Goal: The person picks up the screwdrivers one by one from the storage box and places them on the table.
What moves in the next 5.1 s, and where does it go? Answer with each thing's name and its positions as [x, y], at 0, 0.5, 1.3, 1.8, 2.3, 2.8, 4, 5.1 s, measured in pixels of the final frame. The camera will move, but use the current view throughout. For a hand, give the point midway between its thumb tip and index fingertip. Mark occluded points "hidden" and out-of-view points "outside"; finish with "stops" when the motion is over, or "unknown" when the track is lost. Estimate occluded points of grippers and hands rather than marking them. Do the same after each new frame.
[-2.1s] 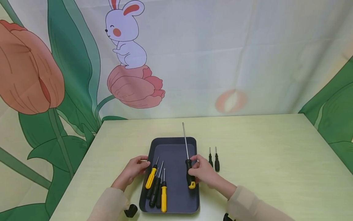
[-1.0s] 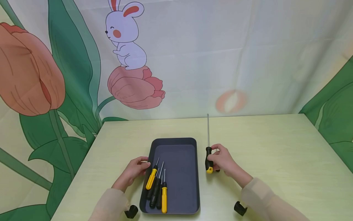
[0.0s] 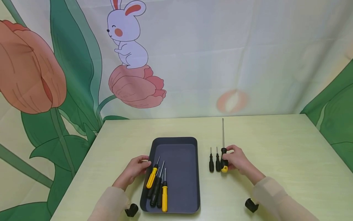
right hand: [215, 149] [216, 150] [216, 151] [216, 151] [216, 152] [215, 152] [217, 151] [205, 149]

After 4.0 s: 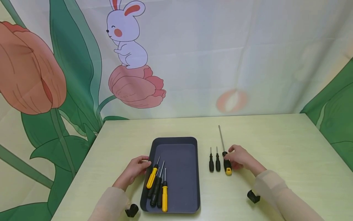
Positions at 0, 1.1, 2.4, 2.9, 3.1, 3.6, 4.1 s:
right hand: [217, 150] [205, 149] [176, 169] [168, 176] [167, 176] [164, 178] [162, 179]

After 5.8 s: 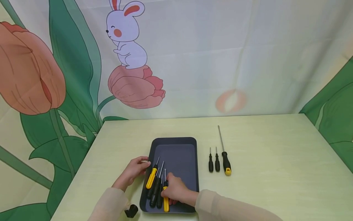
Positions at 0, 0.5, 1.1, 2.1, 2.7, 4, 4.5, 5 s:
yellow-handled screwdriver: [166, 191] [165, 192] [165, 192] [165, 192] [166, 190] [174, 177] [182, 167] [193, 161]
right hand: [161, 180] [162, 181] [161, 182] [161, 182] [162, 181] [170, 169] [177, 161] [187, 154]

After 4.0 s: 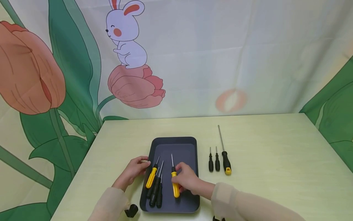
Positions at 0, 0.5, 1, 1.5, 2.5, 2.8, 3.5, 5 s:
yellow-handled screwdriver: [174, 176] [182, 167] [193, 160] [204, 153] [220, 147] [224, 147] [231, 150] [233, 157]
right hand: [170, 169] [177, 160] [187, 154] [197, 148] [211, 142] [215, 142] [221, 146] [222, 152]

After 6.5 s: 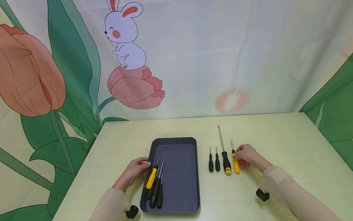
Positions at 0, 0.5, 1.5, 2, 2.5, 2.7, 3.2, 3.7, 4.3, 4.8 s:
right hand: [224, 151] [226, 147] [214, 145] [206, 147] [195, 152] [191, 154] [184, 160] [177, 165] [167, 171] [161, 175]

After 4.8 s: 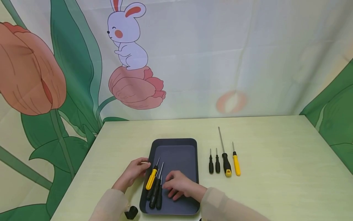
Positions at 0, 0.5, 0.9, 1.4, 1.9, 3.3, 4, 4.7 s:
black-handled screwdriver: [159, 195] [159, 195] [159, 195] [160, 195] [160, 195] [163, 195] [164, 194] [165, 190]

